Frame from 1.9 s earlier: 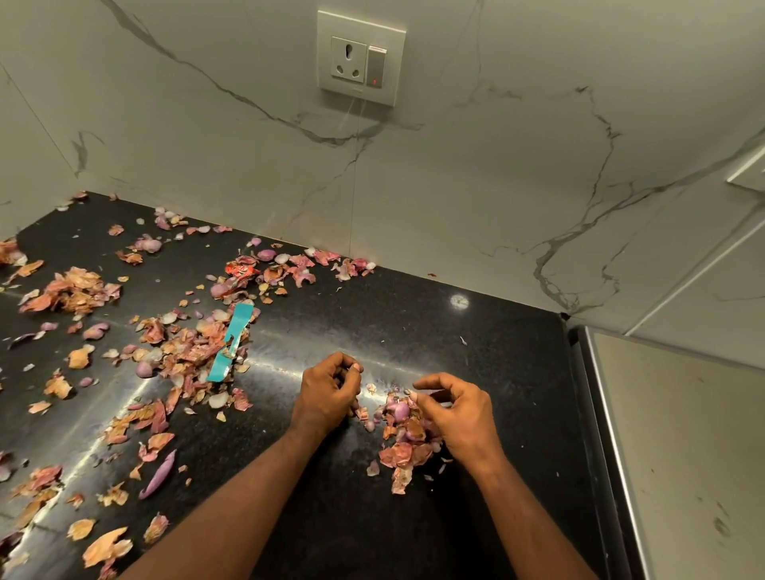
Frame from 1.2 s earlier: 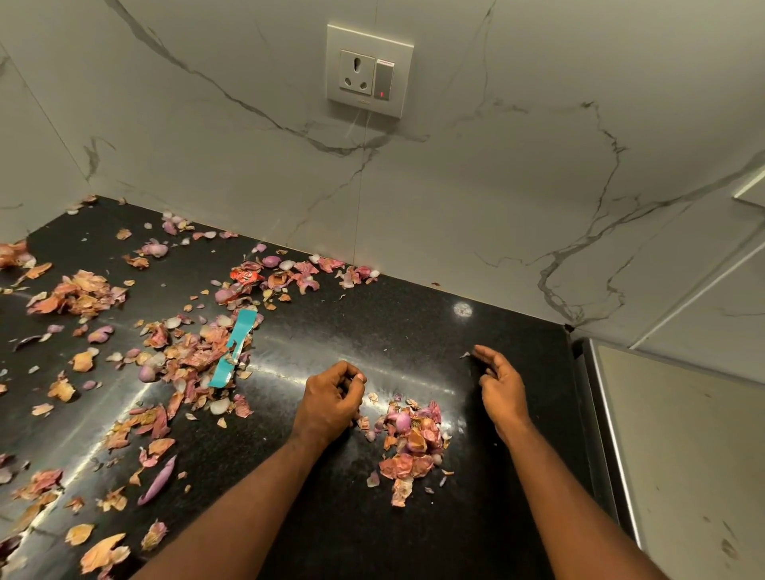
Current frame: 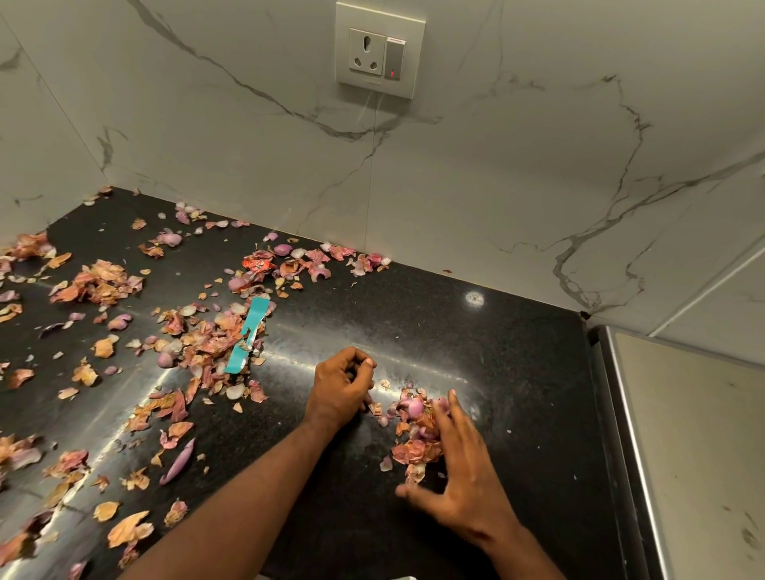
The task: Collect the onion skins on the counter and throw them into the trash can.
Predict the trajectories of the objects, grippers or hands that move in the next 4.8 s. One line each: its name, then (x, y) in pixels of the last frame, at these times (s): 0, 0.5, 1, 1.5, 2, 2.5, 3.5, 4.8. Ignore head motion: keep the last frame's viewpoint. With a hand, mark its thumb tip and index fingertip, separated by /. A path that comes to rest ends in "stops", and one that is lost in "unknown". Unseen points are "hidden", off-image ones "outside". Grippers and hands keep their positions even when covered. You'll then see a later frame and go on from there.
handful of pink onion skins: (414, 435) (383, 401) (413, 417) (461, 395) hidden hidden (330, 372) (328, 368)
left hand: (366, 363)/(371, 367) (363, 358)/(366, 364) (368, 359)/(377, 368) (456, 375)/(492, 387) (473, 373)/(481, 359) (466, 383)/(466, 397) (347, 353)/(347, 386) (347, 352)/(349, 383)
right hand: (402, 484)/(438, 398) (366, 419)/(375, 383) (419, 396)/(431, 425) (481, 371)/(461, 394) (485, 373)/(461, 355) (505, 360)/(415, 370) (428, 425)/(461, 394) (419, 446)/(422, 420)

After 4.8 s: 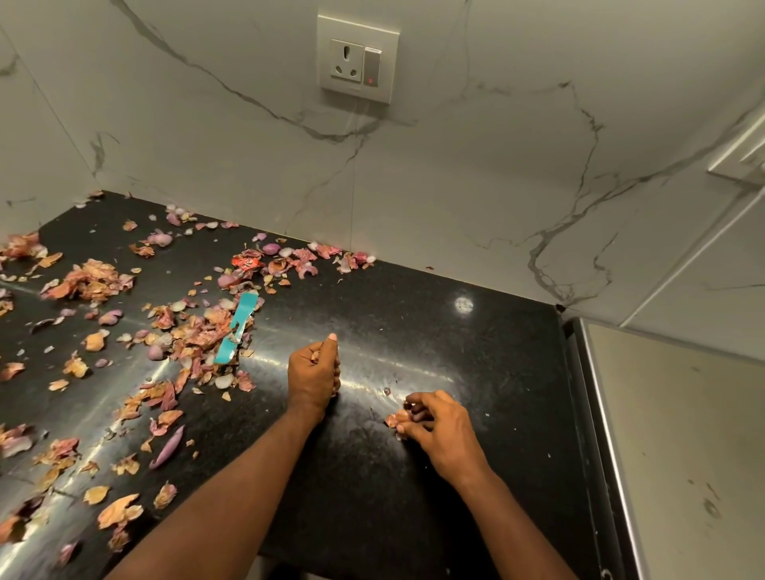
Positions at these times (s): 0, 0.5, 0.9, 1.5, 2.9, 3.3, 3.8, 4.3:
handful of pink onion skins: (314, 356) (312, 357) (314, 356) (317, 356) (317, 358) (315, 359) (319, 360) (293, 391)
small onion skin scraps: (399, 420) (416, 423) (430, 425) (417, 404) (426, 417) (432, 435) (440, 459) (450, 485)
left hand: (333, 339)/(334, 368) (330, 338)/(334, 368) (332, 337)/(336, 366) (334, 338)/(337, 371) (334, 338)/(339, 367) (331, 340)/(336, 368) (334, 340)/(334, 370) (310, 374)/(312, 407)
right hand: (402, 427)/(405, 403) (378, 418)/(371, 389) (433, 427)/(437, 396) (423, 401)/(422, 379) (427, 428)/(429, 406) (418, 436)/(410, 415) (443, 458)/(437, 450) (480, 448)/(480, 438)

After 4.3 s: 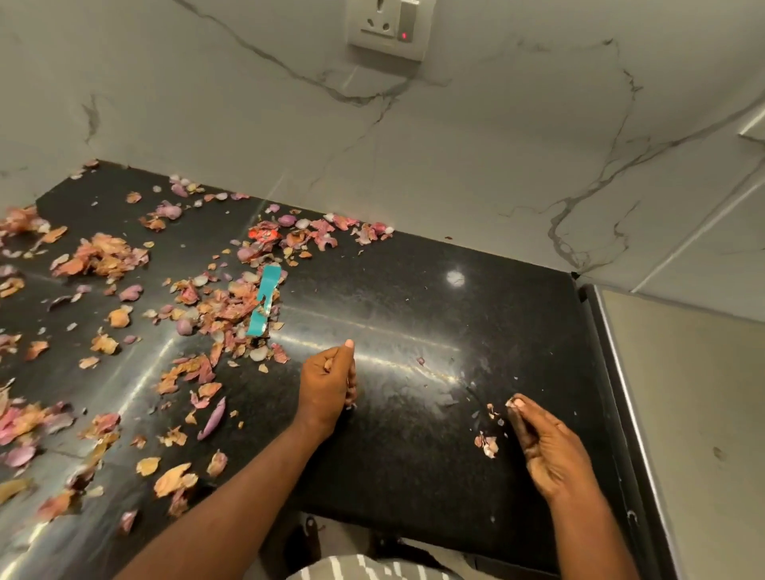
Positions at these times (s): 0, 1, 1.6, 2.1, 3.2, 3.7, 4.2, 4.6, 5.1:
handful of pink onion skins: (329, 365) (298, 524) outside outside outside stops
small onion skin scraps: (488, 444) (471, 446) outside outside hidden hidden hidden hidden hidden
left hand: (348, 346)/(352, 378) (312, 483)/(337, 524) outside outside outside outside outside outside (443, 504)/(423, 455)
right hand: (515, 408)/(515, 399) (482, 465)/(473, 431) outside outside outside outside outside outside (499, 464)/(499, 429)

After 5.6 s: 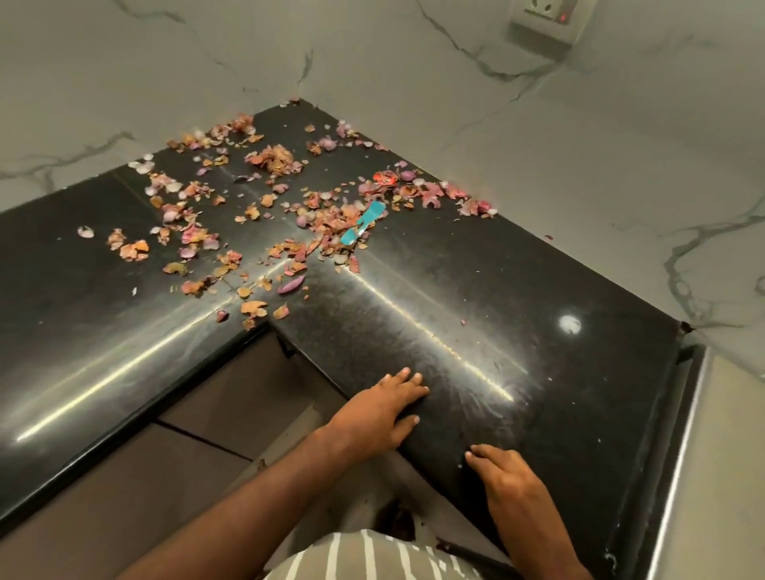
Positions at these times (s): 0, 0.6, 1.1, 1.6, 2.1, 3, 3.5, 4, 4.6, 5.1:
large heap of onion skins: (329, 220) (329, 220) (329, 220) (329, 220) (329, 220) (329, 220) (319, 216) (317, 221) (295, 212) (306, 217)
left hand: (418, 413)/(428, 381) (153, 517)/(175, 509) outside outside (188, 354)/(171, 323) (171, 309)/(187, 289) (140, 272)/(154, 278) (131, 272)/(149, 277) (105, 276)/(125, 283) (109, 278)/(129, 282)
right hand: (484, 496)/(469, 460) (172, 531)/(153, 528) outside outside (227, 361)/(218, 342) (202, 331)/(182, 324) (217, 225)/(231, 212) (219, 266)/(246, 237) (172, 267)/(179, 237) (237, 236)/(225, 205)

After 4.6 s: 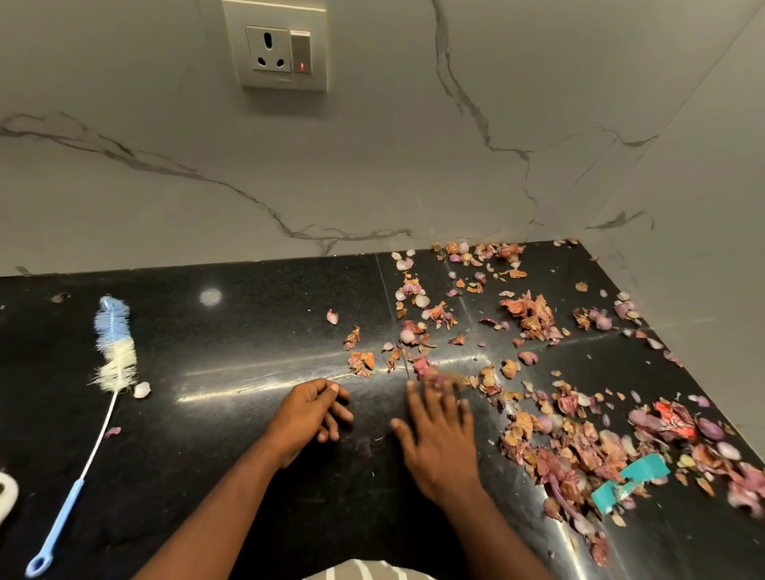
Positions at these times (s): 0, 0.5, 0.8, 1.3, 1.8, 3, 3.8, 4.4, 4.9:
large heap of onion skins: (574, 454) (571, 447) (571, 446) (571, 446) (575, 440) (590, 456) (596, 457) (568, 430) (582, 446)
left hand: (335, 388)/(345, 402) (336, 391)/(349, 403) (337, 386)/(349, 397) (342, 389)/(349, 403) (347, 395)/(354, 408) (490, 374)/(480, 346) (549, 410)/(537, 389) (412, 358)/(419, 369) (401, 352)/(411, 371)
right hand: (397, 420)/(415, 380) (476, 420)/(483, 377) (425, 462)/(430, 411) (489, 480)/(501, 435) (596, 512)/(602, 453) (514, 480)/(541, 445) (511, 482)/(537, 444) (559, 448)/(566, 442) (399, 468)/(413, 419)

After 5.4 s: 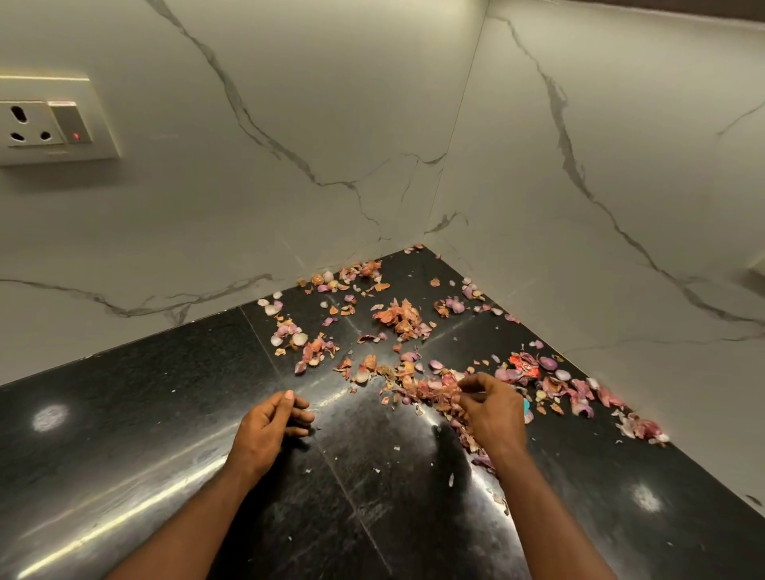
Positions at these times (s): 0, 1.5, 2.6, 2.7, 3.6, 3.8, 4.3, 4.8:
teal packaging strip: (527, 411) (527, 411) (481, 389) (464, 405) (450, 409) (456, 417) (450, 423) (450, 423)
large heap of onion skins: (440, 392) (466, 397) (447, 389) (441, 402) (447, 392) stops
left hand: (289, 396)/(305, 411) (373, 389)/(357, 401) stops
right hand: (461, 399)/(456, 386) (428, 467)/(440, 427) (469, 415)/(482, 388) (482, 434)/(482, 393) (471, 434)/(471, 389) (490, 431)/(492, 392) (504, 472)/(508, 476) (470, 475)/(456, 487)

